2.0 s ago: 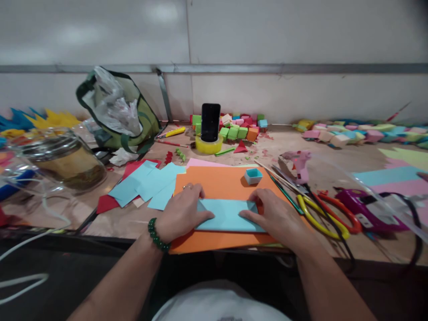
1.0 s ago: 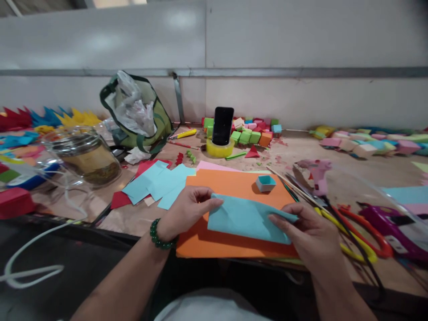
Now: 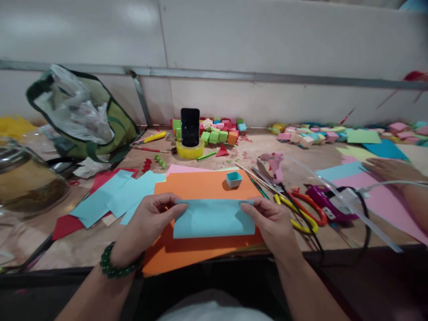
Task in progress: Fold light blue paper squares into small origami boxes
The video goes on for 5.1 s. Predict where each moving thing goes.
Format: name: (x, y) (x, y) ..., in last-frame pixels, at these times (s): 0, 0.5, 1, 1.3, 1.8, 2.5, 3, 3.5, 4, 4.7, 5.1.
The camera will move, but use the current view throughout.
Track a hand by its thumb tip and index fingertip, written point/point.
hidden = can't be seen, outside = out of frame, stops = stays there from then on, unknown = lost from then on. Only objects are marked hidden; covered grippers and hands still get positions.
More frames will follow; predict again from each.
left hand: (188, 205)/(182, 214) (190, 207)/(183, 218) (189, 204)/(181, 214) (189, 203)/(182, 215) (187, 203)/(178, 212) (189, 214)/(210, 217) (190, 232)/(206, 238) (187, 235)/(202, 241) (185, 235)/(199, 244) (184, 246)/(187, 253) (164, 254)/(178, 249)
right hand: (242, 206)/(244, 212) (241, 202)/(247, 212) (243, 201)/(247, 207) (244, 202)/(248, 206) (234, 202)/(242, 212) (229, 209)/(233, 206) (222, 229)/(206, 237) (213, 236)/(209, 240) (242, 242)/(232, 252) (228, 240)/(215, 243) (248, 240)/(230, 248)

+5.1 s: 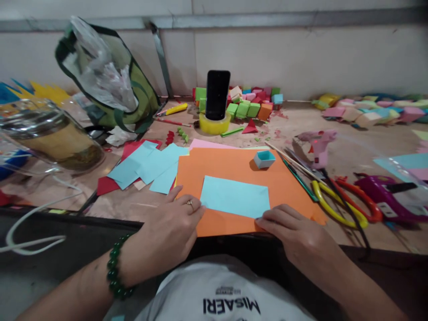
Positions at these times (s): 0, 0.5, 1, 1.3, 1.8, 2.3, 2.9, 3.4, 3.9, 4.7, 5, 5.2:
light blue paper square: (235, 197) (236, 198) (236, 197) (237, 198) (243, 206) (239, 210) (251, 187) (247, 188) (248, 190) (247, 189) (243, 205) (240, 205)
left hand: (191, 223)/(203, 220) (192, 222)/(203, 220) (204, 222)/(217, 216) (196, 212)/(206, 201) (221, 223)/(238, 217) (200, 216)/(211, 219) (209, 191)/(206, 193) (208, 196)/(203, 193) (207, 195)/(203, 192) (206, 200)/(203, 193) (207, 206)/(200, 206) (207, 206)/(194, 212)
right hand: (279, 224)/(257, 228) (303, 228)/(278, 229) (271, 222)/(252, 223) (292, 226)/(271, 226) (275, 217)/(274, 195) (268, 220)/(256, 216) (266, 207)/(265, 212) (263, 209)/(260, 209) (263, 212)/(260, 213) (265, 213)/(260, 211) (264, 223)/(256, 216) (268, 211)/(264, 219)

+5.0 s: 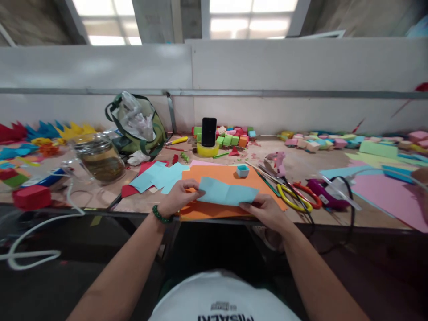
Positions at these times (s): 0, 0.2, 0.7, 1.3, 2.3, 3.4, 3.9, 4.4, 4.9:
left hand: (205, 194)/(200, 197) (204, 199)/(195, 204) (202, 201)/(198, 205) (202, 201)/(199, 206) (211, 190)/(202, 199) (210, 188)/(203, 198) (210, 190)/(202, 200) (212, 188)/(204, 198) (208, 179)/(204, 185)
right hand: (241, 204)/(237, 204) (243, 197)/(244, 207) (239, 196)/(243, 187) (237, 200)/(239, 192) (246, 186)/(249, 176) (247, 189)/(248, 192) (249, 185)/(250, 192) (250, 189)/(253, 192) (247, 181)/(250, 177)

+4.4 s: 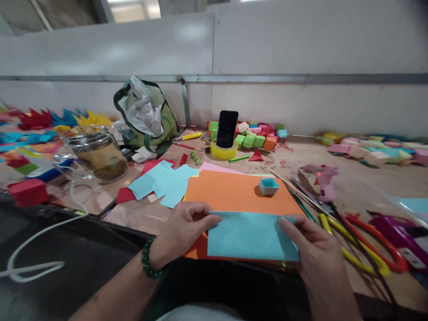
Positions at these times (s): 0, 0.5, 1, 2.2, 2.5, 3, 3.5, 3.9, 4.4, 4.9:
light blue paper square: (251, 236) (252, 226) (240, 215) (242, 218) stops
left hand: (222, 217)/(209, 228) (219, 201)/(211, 208) (221, 197)/(225, 192) (212, 213)/(236, 229) (212, 220)/(244, 229) (203, 221)/(229, 230) (200, 229)/(212, 236) (193, 230)/(211, 234) (220, 234)/(230, 229) (221, 228)/(220, 195)
right hand: (279, 222)/(283, 225) (278, 212)/(282, 203) (264, 211)/(262, 197) (270, 245)/(257, 253) (296, 250)/(275, 257) (266, 241)/(253, 246) (260, 241)/(244, 242) (299, 254)/(273, 253) (282, 247)/(261, 244) (298, 253)/(277, 251)

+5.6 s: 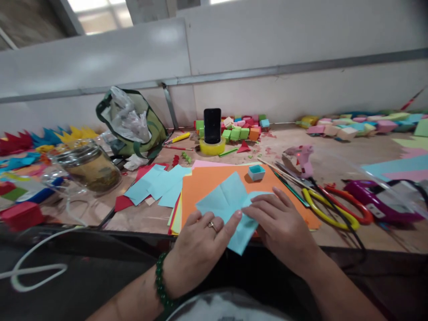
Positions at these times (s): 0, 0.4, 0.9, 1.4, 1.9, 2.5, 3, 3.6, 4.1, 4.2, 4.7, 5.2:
left hand: (220, 231)/(239, 211) (204, 222)/(218, 223) (204, 231)/(214, 232) (207, 211)/(204, 187) (210, 231)/(233, 225) (208, 215)/(204, 188) (221, 227)/(230, 221) (204, 218)/(218, 213) (193, 224)/(219, 214) (195, 225)/(219, 215) (207, 226)/(217, 226) (207, 230)/(214, 232)
right hand: (257, 215)/(241, 212) (262, 225)/(249, 222) (270, 233)/(250, 225) (259, 215)/(263, 193) (246, 230)/(236, 230) (281, 224)/(273, 233) (254, 216)/(240, 212) (262, 230)/(240, 218) (266, 227)/(245, 222) (267, 231)/(243, 219) (269, 225)/(254, 227) (274, 228)/(255, 220)

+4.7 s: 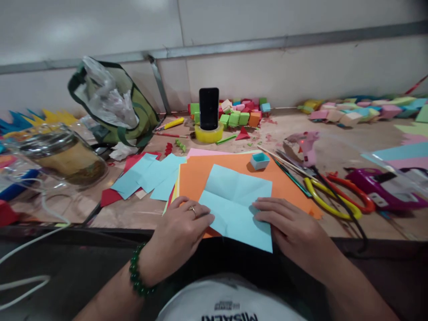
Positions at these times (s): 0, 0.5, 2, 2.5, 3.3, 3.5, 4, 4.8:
left hand: (204, 221)/(215, 220) (205, 226)/(212, 227) (208, 193)/(211, 172) (203, 211)/(218, 210) (217, 233)/(235, 223) (234, 257)/(245, 243) (225, 282)/(230, 216) (217, 211)/(239, 202)
right hand: (271, 218)/(255, 221) (277, 221)/(257, 214) (265, 206)/(266, 184) (277, 216)/(257, 218) (273, 217)/(270, 200) (277, 214)/(269, 198) (292, 229)/(267, 224) (267, 203)/(253, 201)

